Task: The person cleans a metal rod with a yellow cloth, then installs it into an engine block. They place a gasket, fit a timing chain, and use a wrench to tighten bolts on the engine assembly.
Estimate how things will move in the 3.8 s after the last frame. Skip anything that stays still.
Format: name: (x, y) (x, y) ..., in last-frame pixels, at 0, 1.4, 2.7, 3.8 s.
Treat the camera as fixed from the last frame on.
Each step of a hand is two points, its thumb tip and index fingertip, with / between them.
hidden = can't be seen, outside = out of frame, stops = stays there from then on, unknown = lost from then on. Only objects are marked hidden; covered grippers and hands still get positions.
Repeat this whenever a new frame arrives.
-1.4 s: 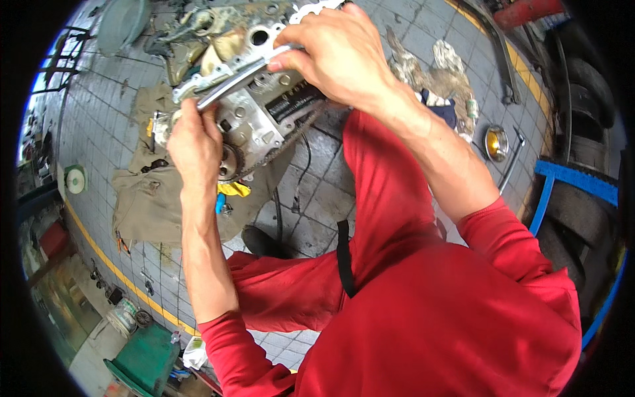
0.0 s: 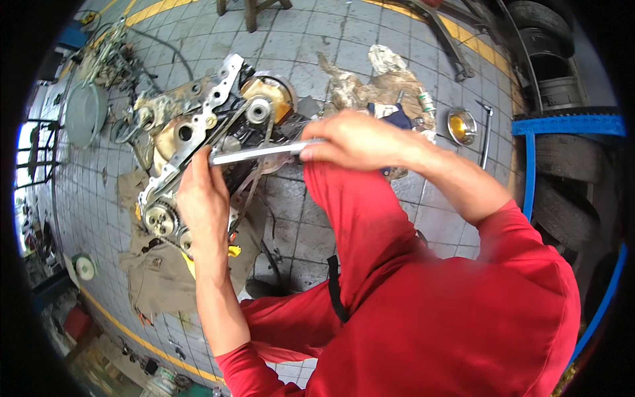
L-shaped metal socket wrench: (266, 151) (413, 45) hidden hidden
black curved timing chain guide: (152, 244) (152, 244) (156, 234) (165, 234)
left hand: (212, 163)/(206, 147) (174, 262)/(159, 250) (157, 235)/(158, 244) (144, 241)/(147, 241)
right hand: (305, 158)/(310, 149) (413, 95)/(401, 104) (409, 135)/(410, 129) (438, 164)/(442, 161)

